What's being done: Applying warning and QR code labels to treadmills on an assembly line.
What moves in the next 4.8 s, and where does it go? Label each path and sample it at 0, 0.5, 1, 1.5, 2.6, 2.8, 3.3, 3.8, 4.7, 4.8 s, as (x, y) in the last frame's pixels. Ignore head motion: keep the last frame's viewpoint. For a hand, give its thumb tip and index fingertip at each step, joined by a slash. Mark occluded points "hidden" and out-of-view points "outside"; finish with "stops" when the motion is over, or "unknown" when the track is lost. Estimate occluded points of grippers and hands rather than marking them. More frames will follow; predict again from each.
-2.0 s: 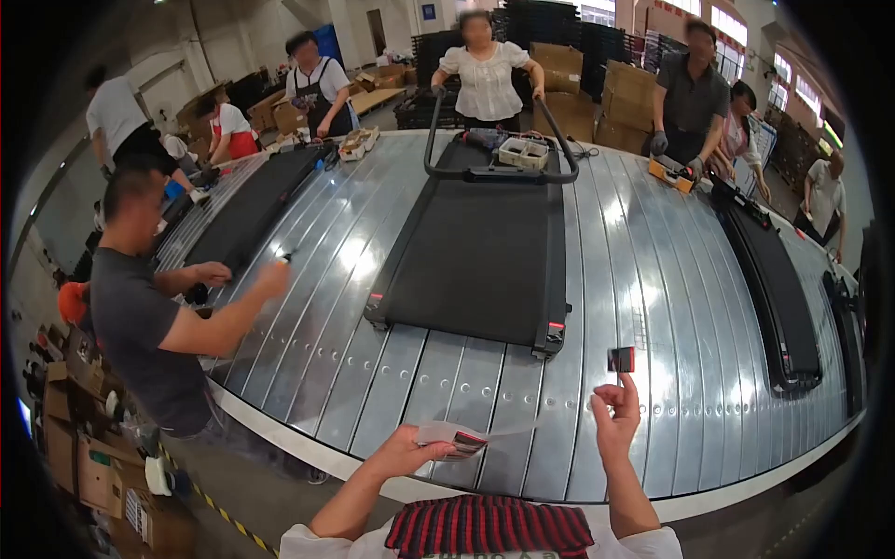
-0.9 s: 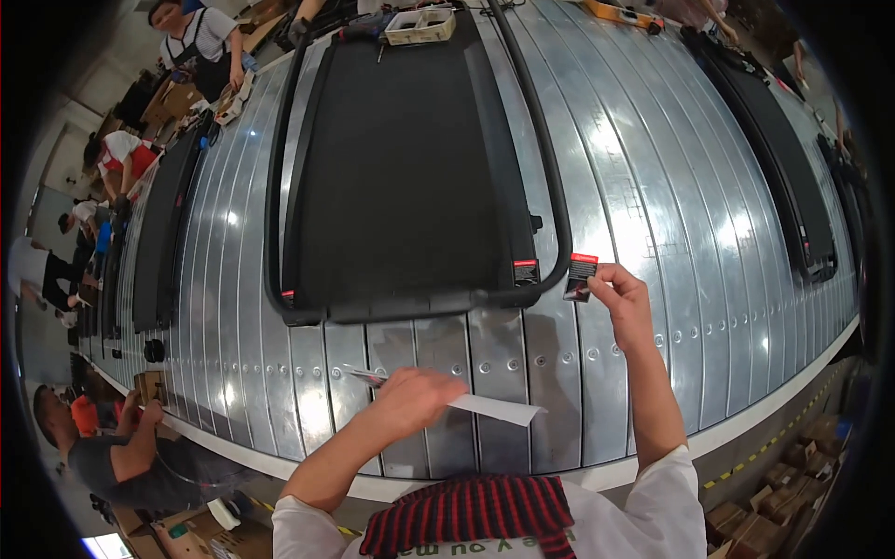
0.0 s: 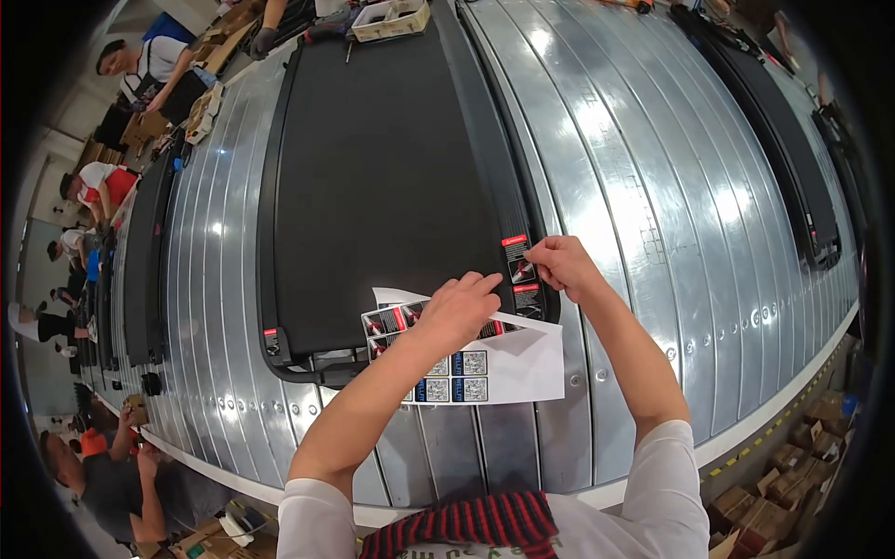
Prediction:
white label backing sheets: (468, 356) (469, 356) (469, 357) (467, 357) (469, 353) (466, 356) (245, 461) (266, 450) (268, 430) (267, 430)
left hand: (481, 318)/(483, 312) (481, 315)/(484, 311) (483, 317)/(487, 314) (483, 317)/(491, 314) (499, 317)/(501, 314) (500, 330)/(500, 326) (230, 475)/(228, 462) (250, 460)/(252, 452) (251, 435)/(254, 429) (251, 436)/(254, 430)
right hand: (528, 253)/(534, 261) (530, 251)/(537, 258) (533, 253)/(540, 260) (533, 253)/(539, 261) (513, 234)/(538, 193) (532, 226)/(554, 195) (557, 407)/(570, 389) (398, 457)/(400, 439) (418, 445)/(425, 425) (415, 446)/(423, 424)

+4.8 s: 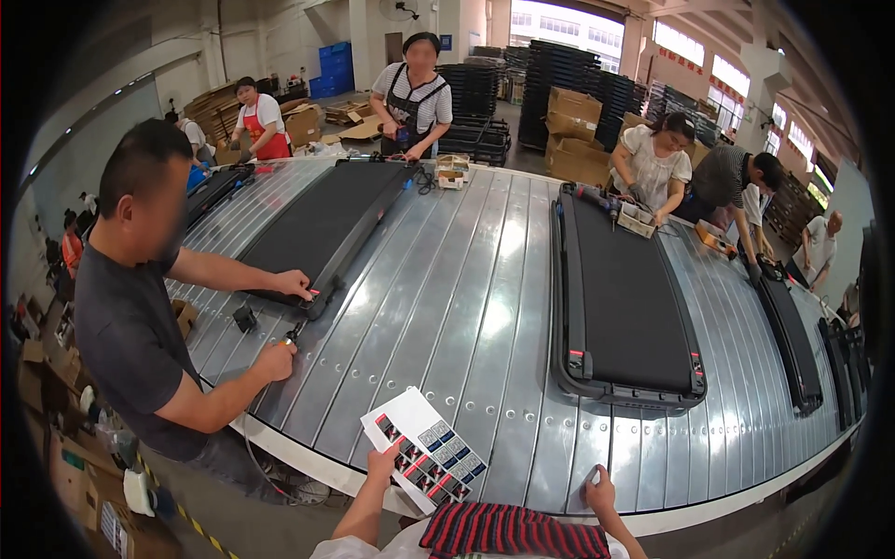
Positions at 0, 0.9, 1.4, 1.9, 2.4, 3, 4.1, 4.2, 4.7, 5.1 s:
white label backing sheets: (424, 450) (491, 416) (513, 427) (592, 440) (599, 397) (615, 395) (554, 453) (549, 454) (527, 410) (533, 389)
blue and white QR code label: hidden hidden hidden hidden (649, 406) hidden (619, 364) (618, 362) (576, 348) (573, 348)
left hand: (398, 448)/(397, 445) (469, 412)/(471, 395) (499, 433)/(498, 401) (594, 456)/(597, 434) (579, 410)/(577, 391) (604, 418)/(609, 406) (561, 433)/(558, 433) (555, 434)/(551, 433) (531, 396)/(533, 395) (544, 382)/(546, 379)
right hand: (590, 484)/(600, 468) (559, 428)/(563, 412) (572, 418)/(585, 403) (617, 452)/(615, 445) (665, 406)/(660, 409) (610, 409)/(611, 403) (633, 377)/(633, 382) (628, 370)/(628, 376) (584, 350)/(584, 354) (579, 351)/(581, 354)

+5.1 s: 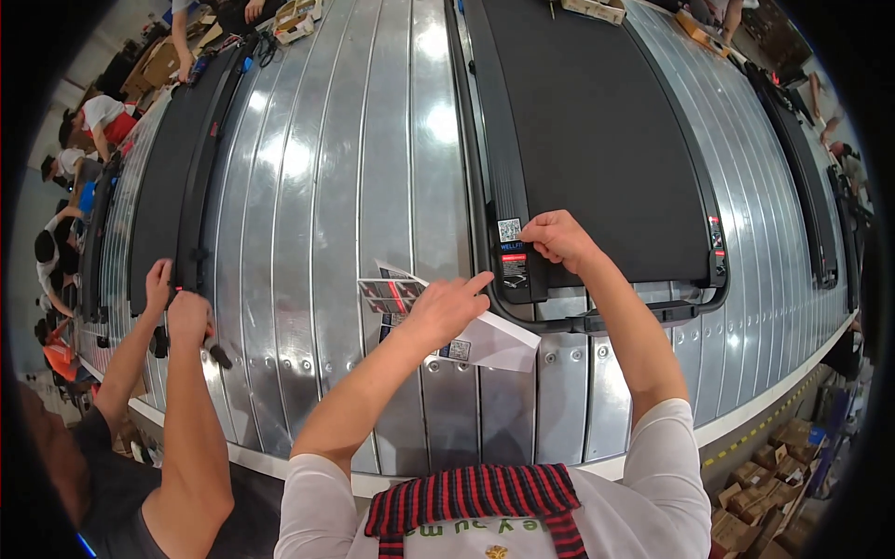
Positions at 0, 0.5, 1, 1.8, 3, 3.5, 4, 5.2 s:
white label backing sheets: (454, 328) (457, 328) (467, 326) (452, 356) (267, 462) (265, 424) (281, 429) (290, 422)
left hand: (470, 311)/(471, 305) (469, 306)/(472, 301) (485, 296)/(483, 294) (481, 359)/(483, 354) (250, 460)/(251, 454) (257, 411)/(257, 406) (263, 410)/(265, 397) (275, 405)/(277, 379)
right hand: (523, 236)/(527, 240) (524, 236)/(526, 241) (525, 237)/(527, 240) (515, 266)/(511, 255) (376, 343)/(372, 307) (353, 358)/(354, 328) (374, 370)/(395, 342) (376, 393)/(401, 361)

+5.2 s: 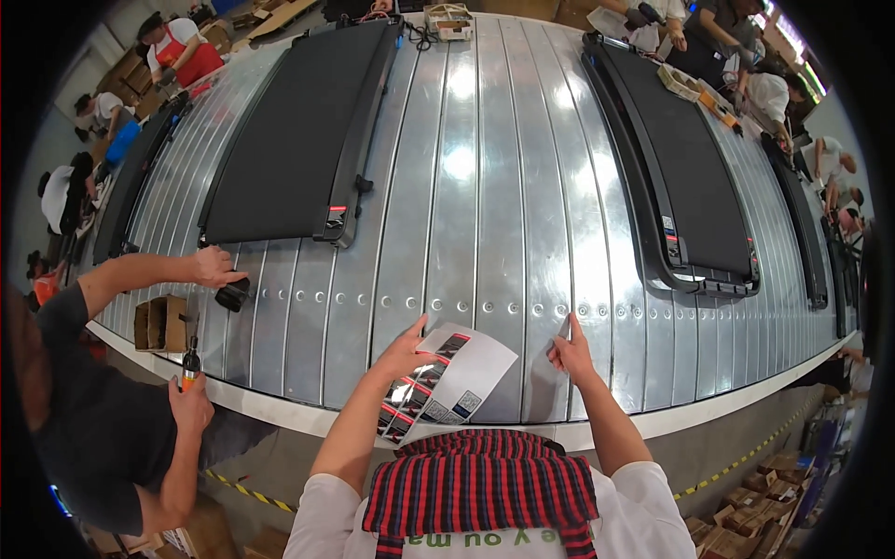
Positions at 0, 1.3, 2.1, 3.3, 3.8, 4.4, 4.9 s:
white label backing sheets: (447, 380) (426, 372) (376, 346) (412, 408) (337, 345) (304, 340) (288, 368)
left hand: (435, 359)/(436, 332) (411, 350)/(408, 330) (345, 343)/(339, 337) (355, 414)/(358, 400) (302, 355)/(304, 339) (272, 360)/(278, 346) (258, 386)/(267, 374)
right hand: (559, 340)/(575, 315) (550, 317)/(551, 294) (548, 304)/(557, 277) (441, 402)/(442, 385) (438, 375)/(434, 361) (511, 298)/(515, 287) (490, 288)/(489, 277)

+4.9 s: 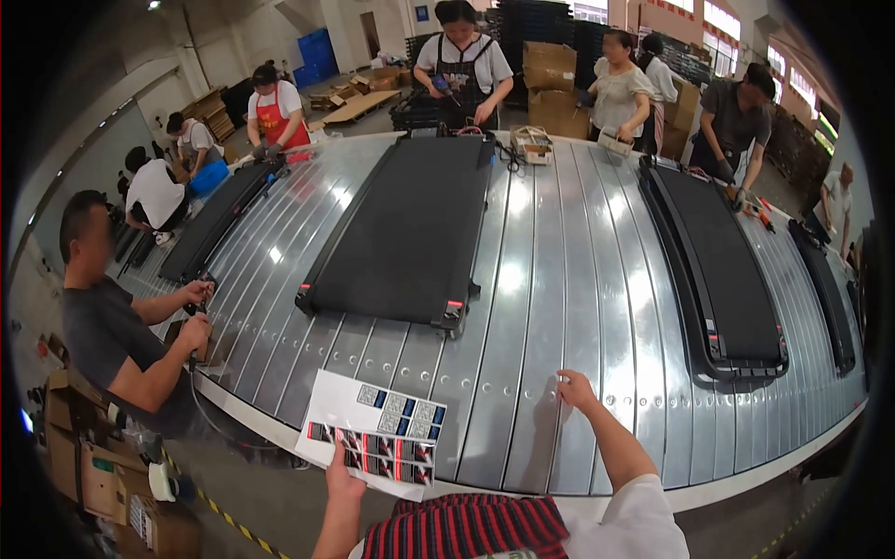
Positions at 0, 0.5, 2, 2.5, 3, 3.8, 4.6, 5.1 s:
white label backing sheets: (372, 433) (370, 410) (400, 476) (390, 480) (382, 462) (339, 372) (319, 343) (319, 333)
left hand: (338, 443)/(348, 434) (358, 433)/(351, 424) (295, 486)/(289, 463) unknown
right hand: (559, 388)/(558, 379) (507, 416)/(505, 412) (448, 474)/(440, 465) (432, 483)/(423, 471) (426, 456)/(416, 447) (342, 371)/(343, 360) (331, 356)/(339, 347) (330, 341)/(334, 342)

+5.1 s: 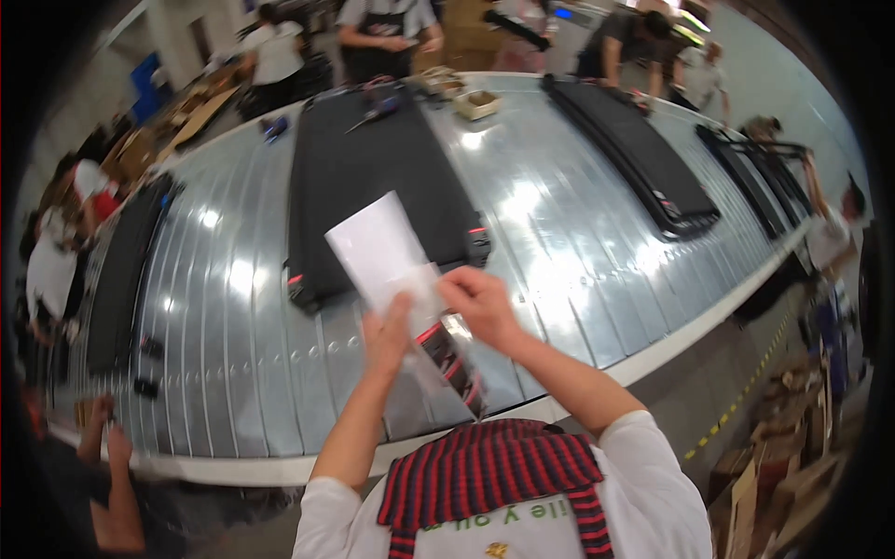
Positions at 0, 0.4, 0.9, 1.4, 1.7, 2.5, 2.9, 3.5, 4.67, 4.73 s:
white label backing sheets: (406, 293) (428, 292) (514, 278) (515, 263) (465, 368) (450, 275) (447, 275) (452, 281) (383, 287) (372, 293)
red and black warning label: hidden hidden hidden (520, 294) (521, 216) (466, 222) (467, 222) (468, 217) (457, 210) (457, 210)
left hand: (406, 299)/(406, 298) (420, 307)/(420, 303) (512, 271)/(506, 276) (491, 289)/(485, 294) (445, 356)/(440, 360) (454, 261)/(454, 260) (453, 262)/(455, 257) (461, 261)/(463, 256) (376, 307)/(373, 295) (357, 318)/(356, 307)
right hand: (437, 289)/(436, 291) (473, 281)/(469, 286) (542, 285)/(540, 273) (544, 281)/(546, 277) (527, 220)/(527, 222) (470, 224)/(471, 228) (472, 225)/(474, 227) (475, 227)/(477, 231) (474, 272)/(452, 266) (443, 302)/(421, 284)

